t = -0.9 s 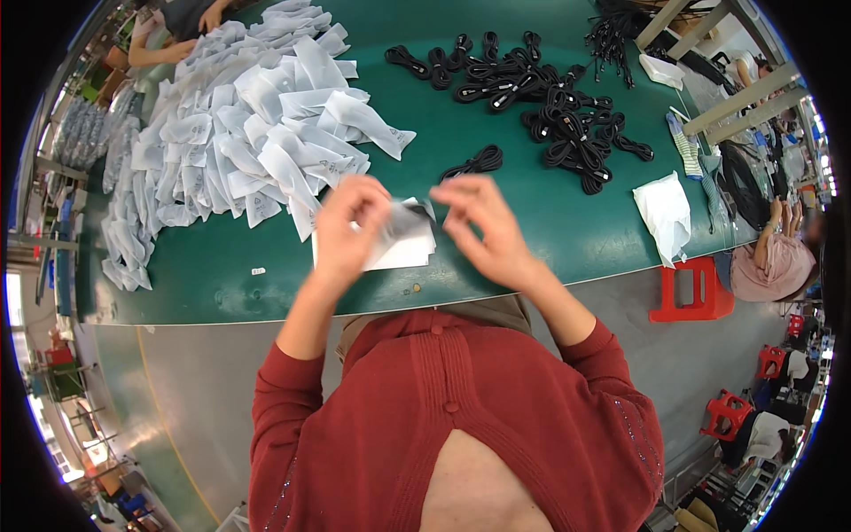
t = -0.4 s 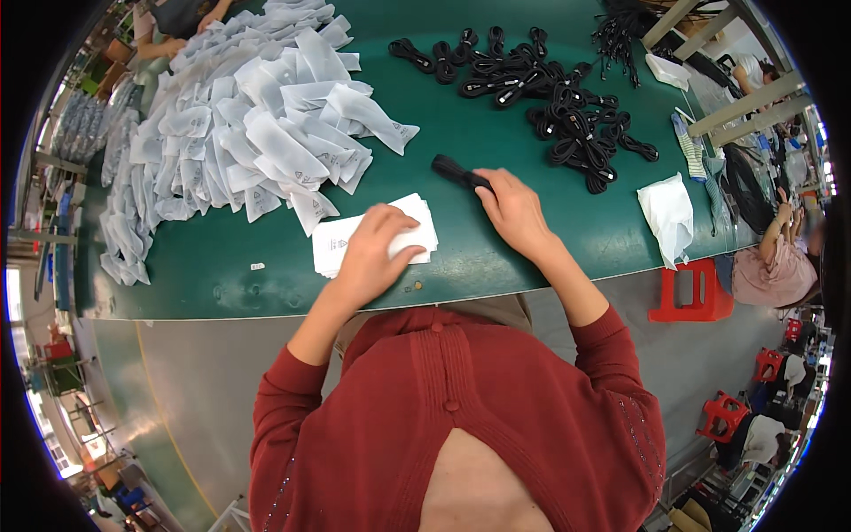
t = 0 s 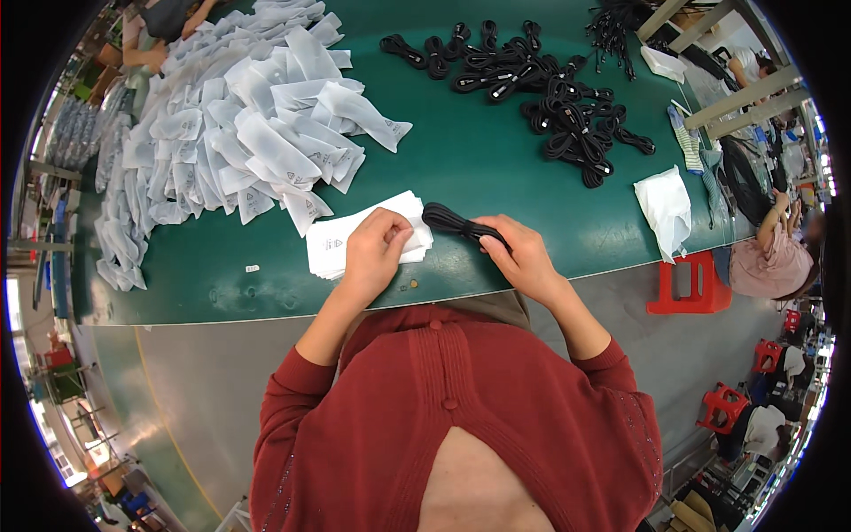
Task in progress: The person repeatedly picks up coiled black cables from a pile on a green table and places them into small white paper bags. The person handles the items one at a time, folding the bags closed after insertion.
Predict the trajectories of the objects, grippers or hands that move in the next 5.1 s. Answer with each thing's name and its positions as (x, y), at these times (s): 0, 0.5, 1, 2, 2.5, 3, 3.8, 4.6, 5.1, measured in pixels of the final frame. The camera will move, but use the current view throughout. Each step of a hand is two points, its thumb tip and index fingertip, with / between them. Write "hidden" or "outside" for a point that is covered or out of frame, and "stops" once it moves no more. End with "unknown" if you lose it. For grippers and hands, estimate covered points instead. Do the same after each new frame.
coiled black cable: (463, 226) (444, 246) (389, 172) hidden hidden hidden hidden hidden hidden
small white bag: (368, 234) (378, 241) (383, 173) hidden hidden hidden hidden hidden hidden
coiled black cable: hidden hidden hidden (465, 227) (453, 231) (445, 240) (437, 252) (355, 155) hidden
small white bag: hidden hidden (373, 236) (373, 236) (366, 235) (367, 236) (371, 244) (355, 155) (285, 121)
coiled black cable: hidden hidden hidden (572, 185) (572, 185) (572, 185) (572, 185) (569, 177) (544, 192)
left hand: (407, 233)/(404, 229) (420, 244)/(416, 240) (364, 161)/(363, 161) (409, 238)/(403, 231) (404, 235)/(400, 234) (402, 235)/(397, 230) (404, 238)/(400, 234) (333, 139)/(345, 134) (227, 108)/(223, 94)
right hand: (483, 239)/(476, 223) (457, 257)/(449, 239) (527, 154)/(537, 136) (467, 239)/(465, 215) (458, 242)/(451, 219) (450, 251)/(442, 227) (441, 257)/(435, 241) (544, 179)/(555, 162) (553, 200)/(552, 188)

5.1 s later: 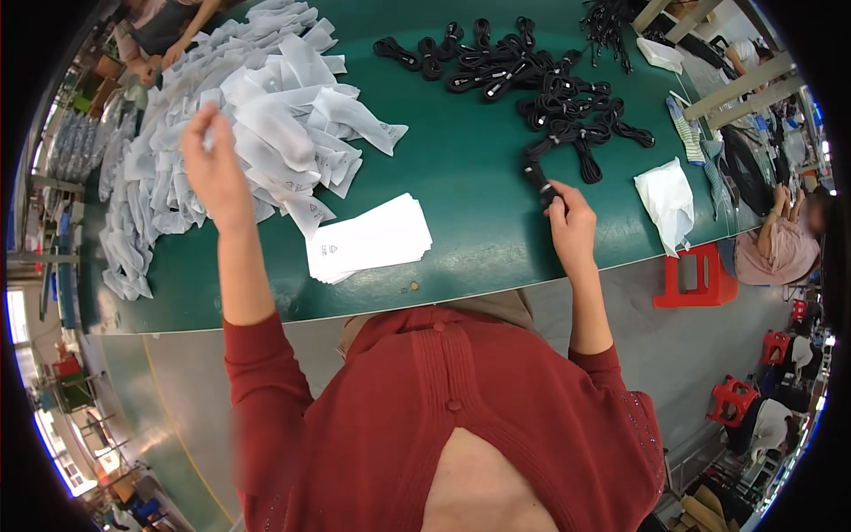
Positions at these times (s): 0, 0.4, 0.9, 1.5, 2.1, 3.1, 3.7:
coiled black cable: (543, 189) (467, 217) (446, 251) (315, 132) hidden hidden hidden
small white bag: (368, 237) (365, 238) (374, 248) (311, 128) (287, 118) (287, 118) hidden
coiled black cable: hidden (534, 155) (534, 155) (534, 153) (456, 217) (443, 250) (288, 124)
small white bag: hidden hidden hidden (367, 238) (366, 238) (373, 249) (288, 124)
left hand: (222, 119)/(217, 106) (408, 241)/(406, 232) (416, 244)/(413, 242) (263, 113)/(272, 104) (407, 242)/(402, 235) (416, 240)/(416, 237) (249, 119)/(259, 113)
right hand: (552, 197)/(551, 184) (469, 228)/(467, 202) (449, 242)/(439, 231) (534, 159)/(535, 130) (471, 230)/(475, 219) (449, 243)/(449, 230) (571, 163)/(576, 140)

